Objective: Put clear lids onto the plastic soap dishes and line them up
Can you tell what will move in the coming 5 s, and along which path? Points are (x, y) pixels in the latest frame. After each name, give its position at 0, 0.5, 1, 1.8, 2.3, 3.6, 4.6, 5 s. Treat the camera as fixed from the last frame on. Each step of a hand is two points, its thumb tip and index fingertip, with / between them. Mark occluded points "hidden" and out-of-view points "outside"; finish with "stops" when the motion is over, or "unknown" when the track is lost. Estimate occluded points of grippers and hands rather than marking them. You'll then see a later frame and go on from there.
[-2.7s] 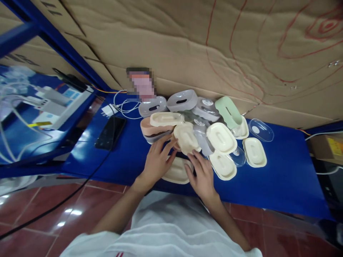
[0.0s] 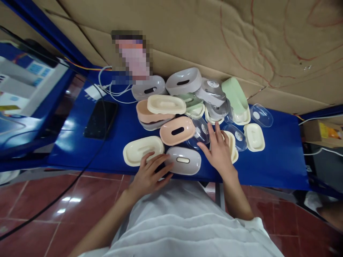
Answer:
cream soap dish base: (143, 151) (143, 151) (143, 151) (144, 149) (179, 160) hidden hidden hidden
grey slotted soap dish: (183, 161) (185, 159) (183, 160) (237, 157) (276, 149) stops
peach slotted soap dish: (177, 131) (177, 131) (177, 131) (177, 131) (177, 131) (175, 151) (172, 150) (173, 147)
clear lid with sticker: (202, 129) (202, 129) (187, 159) (241, 159) (278, 148) stops
clear lid with sticker: (195, 138) (195, 138) (195, 138) (195, 138) (195, 138) (195, 138) (173, 150) (175, 148)
left hand: (169, 171)/(174, 165) (170, 168)/(174, 162) (172, 170)/(177, 160) (151, 165)/(153, 157) (172, 174)/(181, 171) (164, 163)/(170, 157) (163, 160)/(160, 141) (164, 159)/(163, 143)
right hand: (198, 143)/(208, 123) (197, 140)/(204, 123) (187, 176)/(186, 164) (229, 169)/(250, 163) (259, 153)/(285, 153) (184, 167)/(177, 161) (179, 165)/(171, 155) (181, 163)/(174, 151)

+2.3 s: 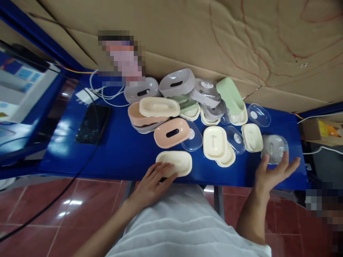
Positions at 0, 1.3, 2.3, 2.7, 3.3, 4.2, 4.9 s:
peach slotted soap dish: (172, 133) (167, 153) (165, 153) (167, 151) (169, 151) (170, 151) (282, 122)
clear lid with sticker: (191, 136) (191, 136) (169, 153) (171, 151) (170, 150) (171, 149) (284, 121)
left hand: (168, 178)/(176, 175) (159, 167)/(165, 160) (158, 164)/(154, 145) (159, 163)/(157, 146) (160, 165)/(158, 146) (159, 164)/(154, 145) (208, 170)/(219, 155)
right hand: (257, 154)/(284, 154) (180, 171)/(172, 165) (175, 169)/(165, 159) (177, 166)/(169, 155) (176, 166)/(169, 153) (176, 164)/(170, 154) (272, 124)/(289, 121)

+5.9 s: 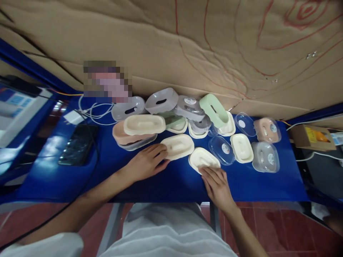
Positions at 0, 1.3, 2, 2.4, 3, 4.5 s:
cream soap dish base: (177, 146) (166, 144) stops
cream soap dish base: (204, 161) (165, 167) (167, 168) (148, 161) hidden hidden
peach slotted soap dish: (128, 134) (142, 141) (167, 169) (168, 166) (156, 170) (175, 168)
clear lid with sticker: (221, 150) (221, 150) (221, 150) (221, 150) (221, 150) (177, 169)
left hand: (168, 159)/(169, 156) (130, 154)/(131, 149) (153, 189)/(155, 187) (156, 181)/(160, 179) (146, 184)/(149, 179) (167, 181)/(172, 169)
right hand: (205, 177)/(197, 169) (169, 180)/(163, 170) (194, 166)/(185, 154) (178, 181)/(181, 159) (169, 183)/(162, 176) (188, 183)/(177, 178)

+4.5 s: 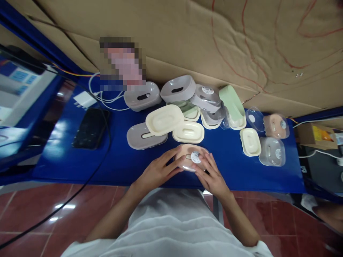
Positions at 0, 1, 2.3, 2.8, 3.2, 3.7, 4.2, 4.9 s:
cream soap dish base: (165, 120) (165, 120) (186, 139) (209, 159) (203, 156) (204, 159) (204, 159) (208, 157)
peach slotted soap dish: (191, 157) (197, 155) (290, 163) stops
grey slotted soap dish: (146, 136) (146, 136) (170, 158) (165, 148) (146, 134) (161, 140) (172, 155) (174, 152)
clear lid with sticker: (192, 158) (199, 154) (293, 163) stops
left hand: (181, 169)/(187, 157) (175, 166)/(179, 155) (161, 169)/(162, 169) (161, 163)/(158, 166) (148, 150)/(151, 143) (154, 158)/(162, 149) (165, 169)/(172, 167) (166, 162)/(169, 158)
right hand: (199, 172)/(190, 166) (203, 168)/(204, 157) (195, 155)/(181, 148) (208, 167)/(202, 161) (199, 167)/(195, 159) (200, 151)/(194, 141) (187, 166)/(176, 161) (210, 168)/(213, 154)

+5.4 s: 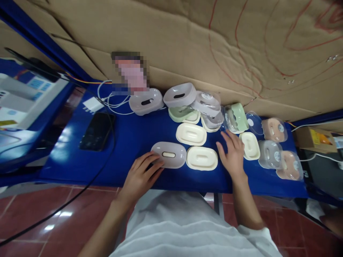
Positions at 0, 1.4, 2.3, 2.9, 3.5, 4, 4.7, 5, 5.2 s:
cream soap dish base: (202, 158) (202, 158) (206, 161) (188, 164) (180, 157) hidden hidden hidden hidden
cream soap dish base: (211, 128) (211, 128) (211, 128) (211, 128) (213, 149) (216, 146) stops
grey slotted soap dish: (168, 155) (171, 160) (159, 157) (141, 138) stops
grey slotted soap dish: (212, 121) (212, 121) (212, 121) (212, 122) (211, 136) (181, 154) (184, 157) stops
clear lid with sticker: (226, 123) (171, 159) (159, 156) (141, 136) stops
left hand: (160, 168)/(164, 164) (164, 173)/(163, 158) (154, 168)/(150, 155) (182, 177)/(185, 171) (172, 168)/(175, 166) (172, 167)/(175, 159) (173, 168)/(179, 163) stops
right hand: (217, 145)/(220, 133) (184, 176)/(176, 168) (199, 169)/(194, 160) (210, 132)/(212, 122) (216, 151)/(216, 145) (191, 171)/(187, 164) (202, 161)/(197, 153) (219, 134)/(227, 126) (216, 133)/(225, 131)

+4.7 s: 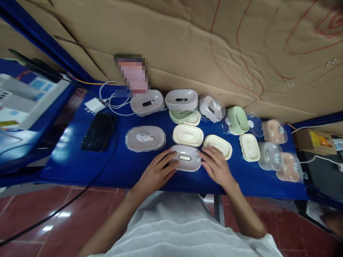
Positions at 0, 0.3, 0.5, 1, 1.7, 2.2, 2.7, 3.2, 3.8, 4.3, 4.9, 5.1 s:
cream soap dish base: (218, 147) (218, 147) (218, 147) (218, 147) (218, 147) (218, 147) (207, 154) (191, 162) (191, 159) (191, 159) (186, 161) hidden
grey slotted soap dish: (185, 158) (184, 159) (184, 158) (182, 158) (183, 161) (176, 163) (145, 159) (139, 152) stops
grey slotted soap dish: (212, 109) (212, 109) (212, 109) (212, 109) (212, 109) (212, 109) (212, 109) (212, 109) (213, 109) (213, 108) (196, 147) (190, 158)
clear lid with sticker: (228, 124) (229, 125) (229, 127) (228, 126) (184, 160) (178, 163) (145, 159) (139, 151) stops
left hand: (174, 168)/(179, 164) (173, 168)/(179, 164) (172, 169)/(179, 164) (173, 169)/(177, 163) (174, 172)/(175, 154) (166, 174)/(169, 162) (140, 171)/(135, 159) (167, 176)/(176, 167) (182, 168)/(185, 163) (182, 168)/(184, 165) (180, 169)/(182, 156) (179, 169)/(188, 162)
right hand: (203, 162)/(198, 153) (219, 135)/(227, 126) (216, 134)/(226, 131) (235, 138)/(237, 132) (192, 176)/(189, 169) (189, 177)/(184, 170) (196, 160)/(196, 150) (212, 132)/(219, 117) (206, 128)/(200, 119) (207, 126)/(208, 112) (201, 164)/(196, 156) (188, 173)/(182, 166)

